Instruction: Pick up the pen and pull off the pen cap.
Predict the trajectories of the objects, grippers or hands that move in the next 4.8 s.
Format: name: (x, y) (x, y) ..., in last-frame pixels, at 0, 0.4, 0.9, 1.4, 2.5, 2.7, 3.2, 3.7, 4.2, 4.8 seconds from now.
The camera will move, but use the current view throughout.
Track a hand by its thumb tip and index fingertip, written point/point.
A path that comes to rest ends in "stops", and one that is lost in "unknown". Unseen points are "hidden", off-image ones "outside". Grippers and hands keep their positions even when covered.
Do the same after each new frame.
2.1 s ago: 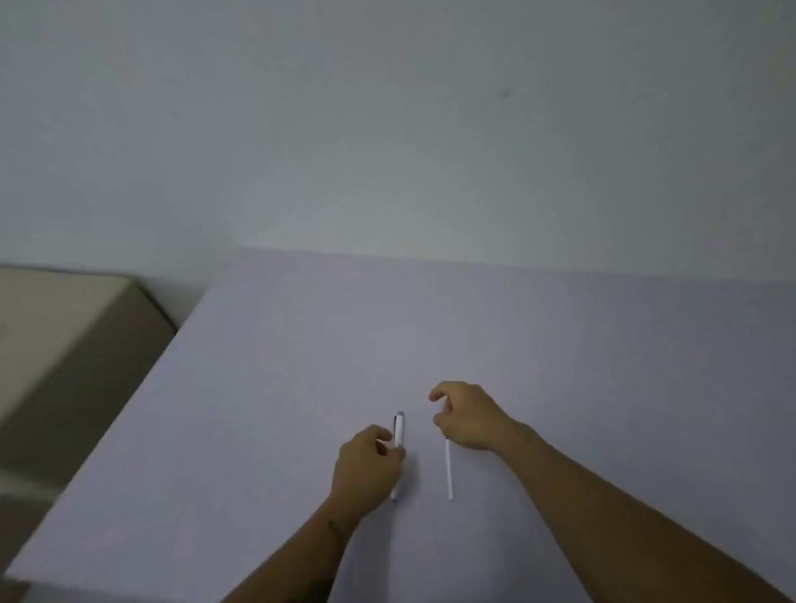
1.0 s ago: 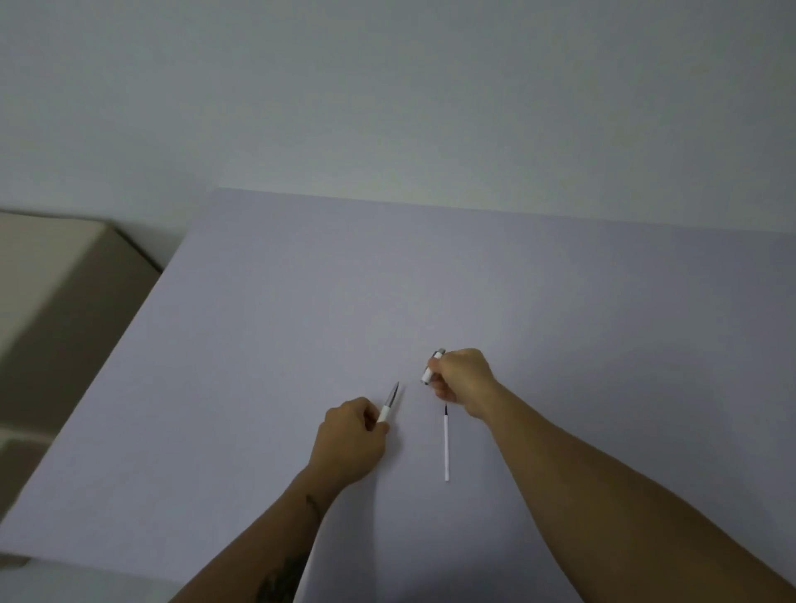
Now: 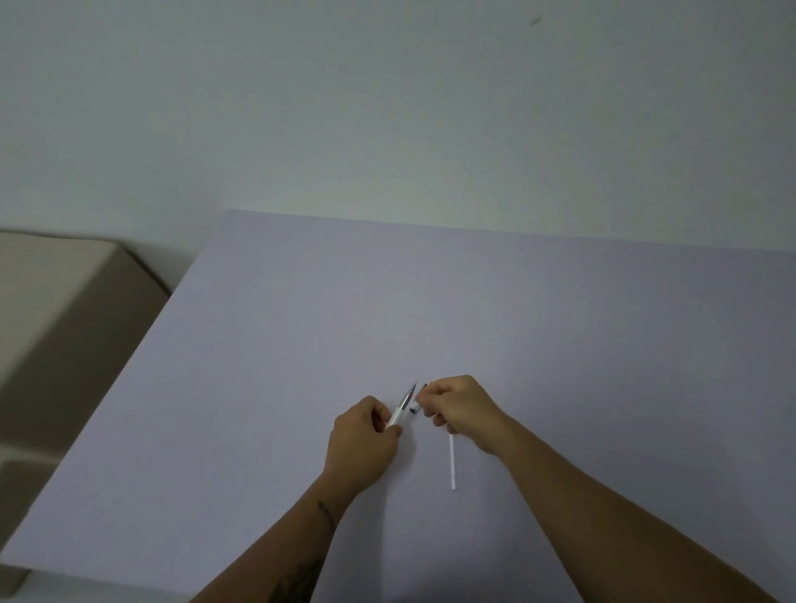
white pen barrel: (393, 421) (418, 416) (423, 411) (411, 434) stops
silver pen tip section: (408, 397) (438, 387) (443, 382) (433, 390) stops
left hand: (396, 427)/(390, 427) (422, 419)/(417, 421) (425, 412)/(424, 415) (412, 418)/(424, 430) (408, 422)/(417, 434) (407, 425)/(417, 435) (415, 422)/(419, 428) stops
right hand: (423, 400)/(419, 406) (439, 393)/(433, 404) (439, 378)/(434, 396) (431, 389)/(426, 397) (425, 389)/(421, 397) (432, 395)/(416, 395) stops

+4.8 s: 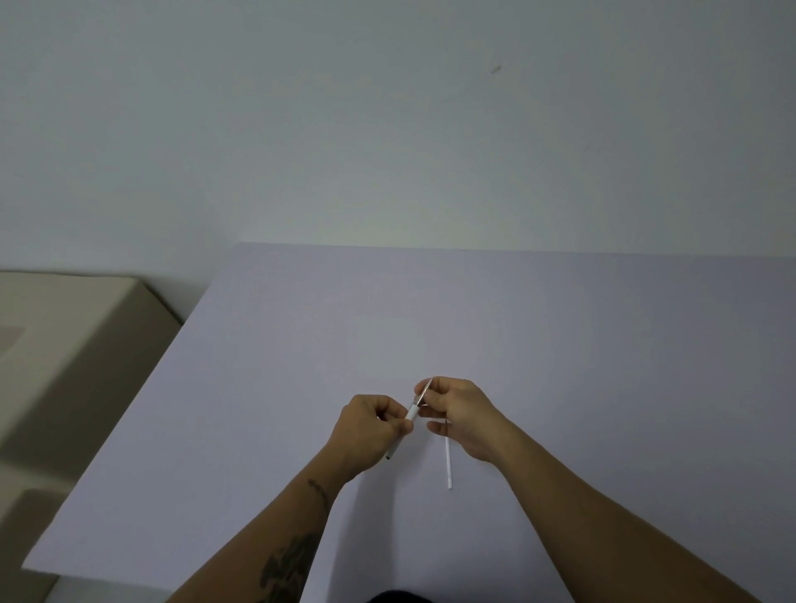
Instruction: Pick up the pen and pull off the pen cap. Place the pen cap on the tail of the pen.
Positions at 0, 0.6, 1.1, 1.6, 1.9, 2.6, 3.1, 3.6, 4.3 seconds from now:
white pen barrel: (400, 433) (397, 435) (399, 437) (397, 438) (395, 436) (394, 434) (393, 420) (377, 430) (370, 438)
silver pen tip section: (424, 392) (421, 394) (422, 397) (419, 399) (418, 396) (421, 383) (427, 367) (405, 374) hidden
clear pen refill with dark ink: hidden hidden hidden hidden hidden (413, 401) (408, 395) (391, 399) (387, 406)
left hand: (408, 419)/(409, 423) (405, 422)/(405, 425) (407, 425)/(408, 428) (404, 427)/(405, 430) (402, 424)/(404, 429) (395, 423)/(403, 430) (389, 421)/(396, 427) (379, 420)/(380, 426) (372, 429)/(369, 438)
right hand: (425, 393)/(412, 394) (424, 392)/(410, 393) (424, 397)/(411, 400) (418, 398)/(409, 402) (421, 401)/(407, 395) (425, 385)/(411, 383) (430, 365)/(421, 365) (406, 372)/(399, 375) (424, 413)/(437, 417)

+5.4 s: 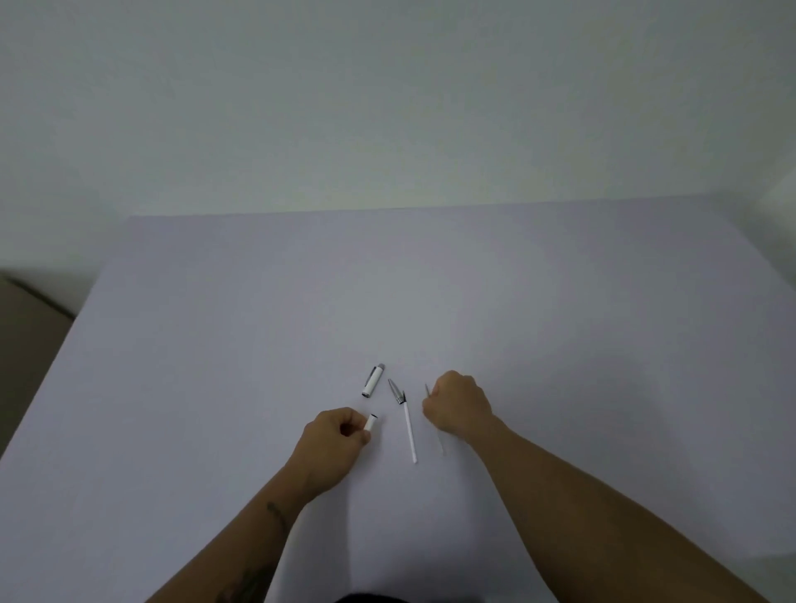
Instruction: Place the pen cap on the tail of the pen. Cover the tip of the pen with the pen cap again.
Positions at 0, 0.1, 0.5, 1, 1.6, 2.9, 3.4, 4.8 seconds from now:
white pen barrel: (369, 425) (365, 429) (358, 423) (355, 423) (360, 409) (358, 404) (338, 407) (359, 408)
silver pen tip section: (397, 392) (397, 392) (397, 392) (397, 392) (397, 392) (397, 392) (389, 380) (374, 380)
white pen refill: (409, 429) (409, 429) (409, 429) (405, 415) (380, 359) (365, 383) (345, 384) hidden
clear pen refill with dark ink: (435, 423) (436, 417) (439, 426) (443, 439) stops
left hand: (363, 431)/(364, 440) (359, 434)/(359, 443) (352, 427)/(353, 436) (353, 429)/(351, 434) (355, 413)/(359, 419) (356, 407)/(356, 413) (332, 413)/(332, 421) (353, 412)/(359, 416)
right hand: (432, 406)/(437, 408) (429, 404)/(437, 405) (411, 413)/(421, 415) (411, 429)/(414, 424) (385, 363)/(383, 369) (371, 376)/(366, 380) (394, 388)/(398, 383) (377, 389)/(370, 390)

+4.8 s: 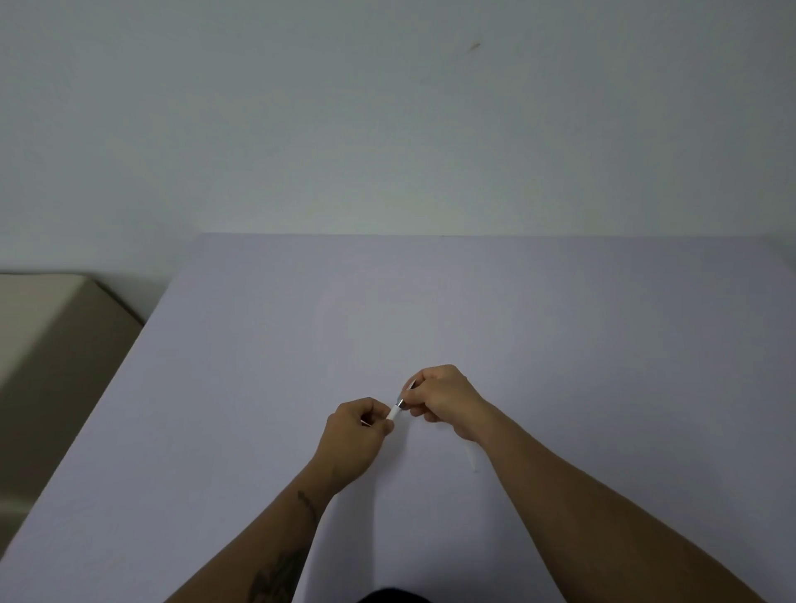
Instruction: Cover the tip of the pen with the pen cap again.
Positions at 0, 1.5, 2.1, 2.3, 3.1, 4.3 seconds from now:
white pen barrel: (392, 416) (365, 434) (372, 437) (370, 441) (355, 443) (357, 429)
silver pen tip section: (408, 392) (380, 392) (386, 397) (382, 401) (371, 402) (375, 394)
left hand: (386, 420)/(392, 424) (368, 422)/(369, 425) (377, 424)/(376, 427) (375, 428)/(374, 431) (362, 430)/(362, 433) (366, 417)/(366, 421)
right hand: (410, 400)/(403, 401) (377, 387)/(387, 396) (375, 390)/(396, 399) (377, 388)/(379, 399) (378, 398)/(364, 396) (368, 384)/(383, 403)

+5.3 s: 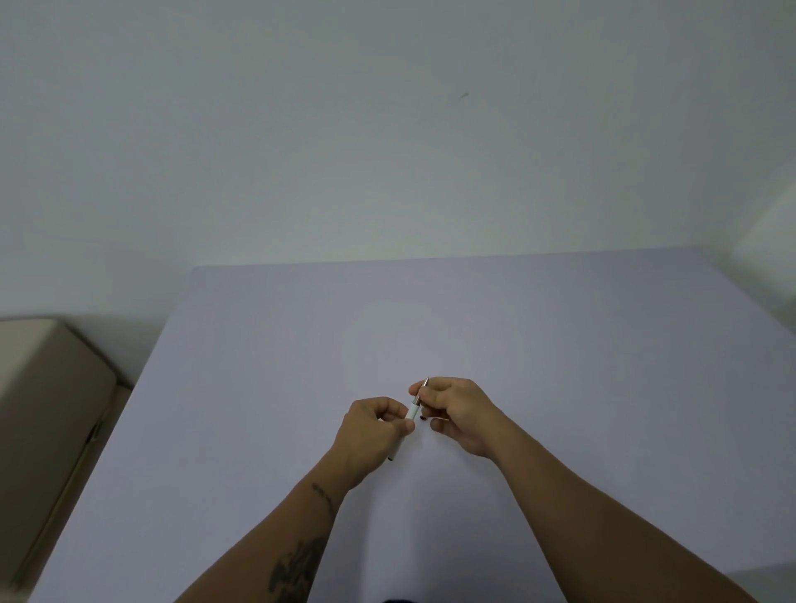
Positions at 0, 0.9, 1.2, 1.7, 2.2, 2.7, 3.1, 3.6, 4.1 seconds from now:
white pen barrel: (403, 433) (412, 408) (405, 401) (395, 423) (389, 419) (388, 423) (400, 420) (463, 439) hidden
white pen cap with clip: (424, 414) (424, 414) (424, 414) (426, 398) (414, 363) (404, 392) (413, 384) (453, 390) (440, 406)
silver pen tip section: (422, 392) (425, 386) (412, 379) (402, 399) (397, 395) hidden hidden hidden hidden
left hand: (410, 418)/(410, 421) (412, 411)/(413, 412) (403, 406)/(404, 408) (391, 431)/(400, 427) (388, 429)/(392, 423) (386, 433)/(391, 426) (401, 428)/(399, 425) (411, 458)/(384, 404) (410, 467)/(383, 410)
right hand: (421, 395)/(409, 397) (419, 387)/(429, 396) (436, 390)/(435, 396) (426, 400)/(439, 394) (413, 363)/(411, 365) (402, 394)/(400, 400) (408, 403)/(404, 405) (456, 403)/(458, 408) (441, 420)/(453, 414)

